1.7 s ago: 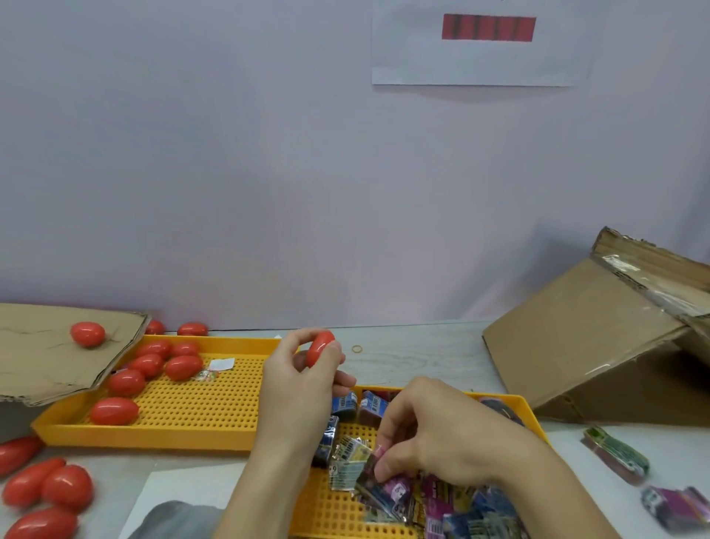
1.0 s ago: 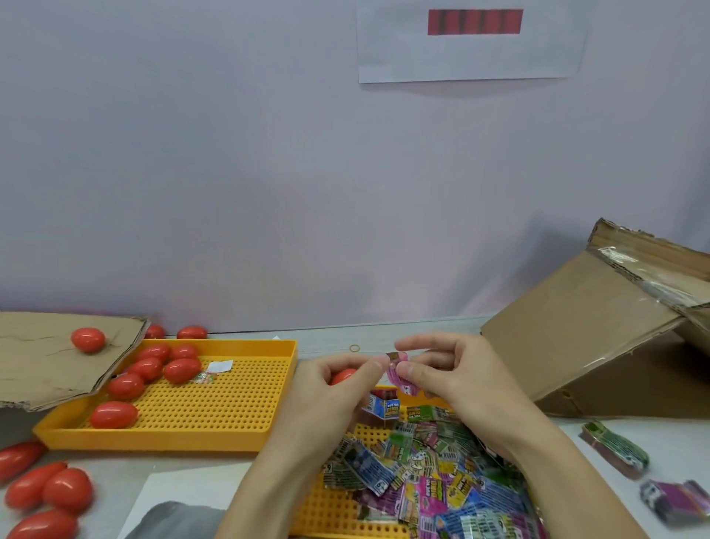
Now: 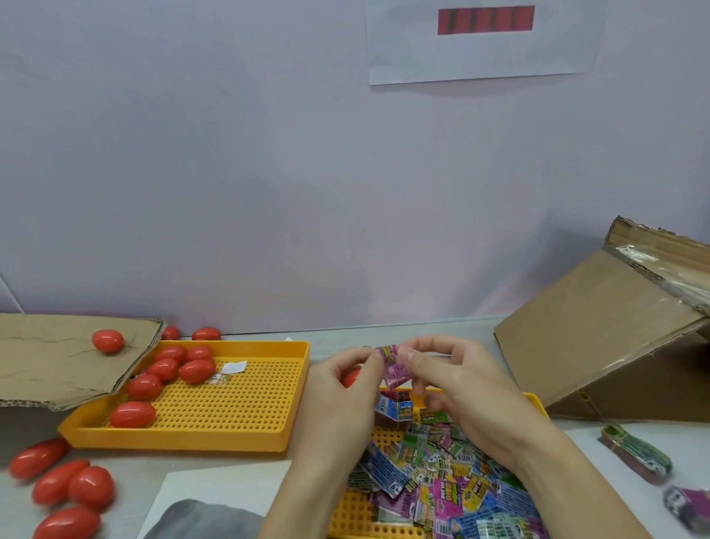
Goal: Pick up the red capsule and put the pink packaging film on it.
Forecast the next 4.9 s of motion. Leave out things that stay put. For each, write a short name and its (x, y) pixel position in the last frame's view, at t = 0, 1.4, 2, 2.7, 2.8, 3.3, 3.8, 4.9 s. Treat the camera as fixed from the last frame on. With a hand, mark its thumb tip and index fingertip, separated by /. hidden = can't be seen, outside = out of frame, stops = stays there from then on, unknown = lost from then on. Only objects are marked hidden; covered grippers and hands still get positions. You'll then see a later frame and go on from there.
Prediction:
red capsule: (352, 377) (383, 368) (391, 371) (384, 363) (376, 359) (379, 356) (380, 363) (409, 355)
pink packaging film: (394, 366) (401, 365) (407, 367) (397, 352) (387, 349) (383, 348) (384, 357) (399, 353)
left hand: (380, 350)/(399, 374) (397, 366)/(390, 356) (415, 380)/(400, 350) (402, 357)/(394, 339) (389, 354)/(383, 338) (392, 349)/(385, 347) (391, 360)/(397, 362) (386, 337)/(407, 359)
right hand: (393, 351)/(390, 356) (407, 353)/(403, 361) (404, 345)/(402, 357) (399, 357)/(395, 351) (385, 374)/(382, 348) (371, 371)/(372, 341) (382, 382)/(372, 346) (395, 348)/(399, 367)

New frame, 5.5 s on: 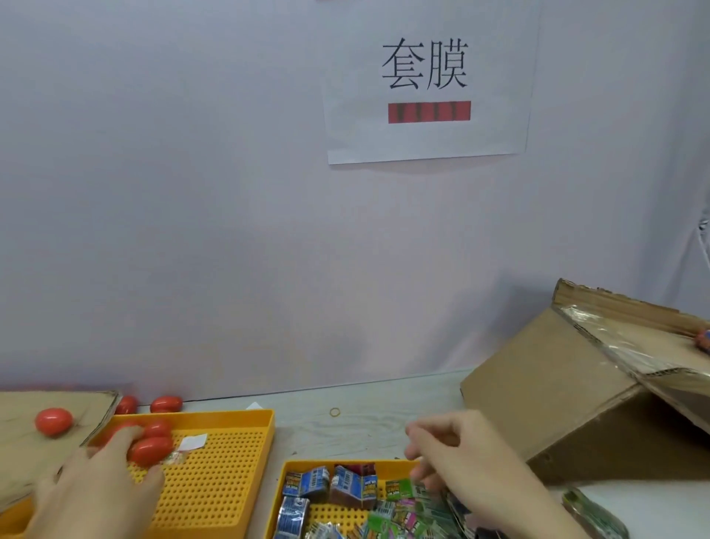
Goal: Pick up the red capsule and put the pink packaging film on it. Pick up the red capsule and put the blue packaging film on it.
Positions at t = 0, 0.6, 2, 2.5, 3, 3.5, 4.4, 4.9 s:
red capsule: (150, 449) hidden (284, 469) (298, 483) (307, 470) (327, 457) (339, 452) (342, 459)
blue packaging film: outside outside (362, 522) (350, 485) (346, 479) (371, 435) (359, 449) (358, 456)
left hand: (144, 487)/(152, 465) (191, 440)/(173, 411) (303, 454)/(322, 464) (348, 464)/(349, 470) (337, 452)/(347, 459) (355, 457)/(333, 426) (357, 452)/(342, 423) (374, 468)/(341, 419)
right hand: (408, 425)/(402, 445) (395, 436)/(379, 436) (349, 524)/(353, 501) (356, 483)/(352, 415) (350, 461)/(344, 470) (377, 432)/(377, 433) (363, 461)/(358, 460) (360, 435)/(354, 442)

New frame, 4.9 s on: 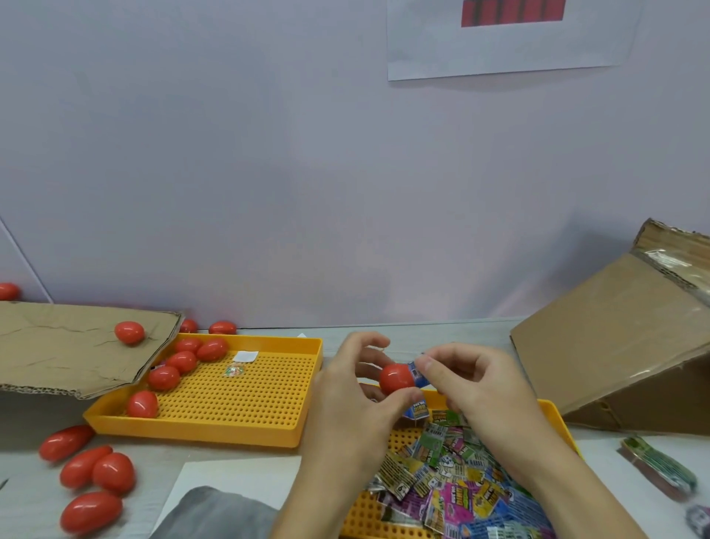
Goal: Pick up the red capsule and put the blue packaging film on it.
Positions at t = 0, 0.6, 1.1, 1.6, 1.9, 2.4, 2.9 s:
red capsule: (397, 379) (393, 383) (380, 364) (382, 367) (381, 368) (384, 379) (381, 369)
blue packaging film: (417, 373) (410, 378) (392, 351) (394, 354) (387, 359) (384, 373) (386, 368)
left hand: (428, 391)/(396, 343) (425, 395)/(410, 350) (407, 366)/(389, 340) (406, 365)/(391, 353) (400, 363)/(386, 357) (393, 364)/(411, 374) (380, 352)/(397, 367)
right hand: (418, 357)/(410, 364) (407, 366)/(404, 368) (379, 386)/(387, 343) (384, 387)/(385, 343) (379, 390)/(375, 355) (382, 392)/(367, 370) (381, 378)/(386, 324)

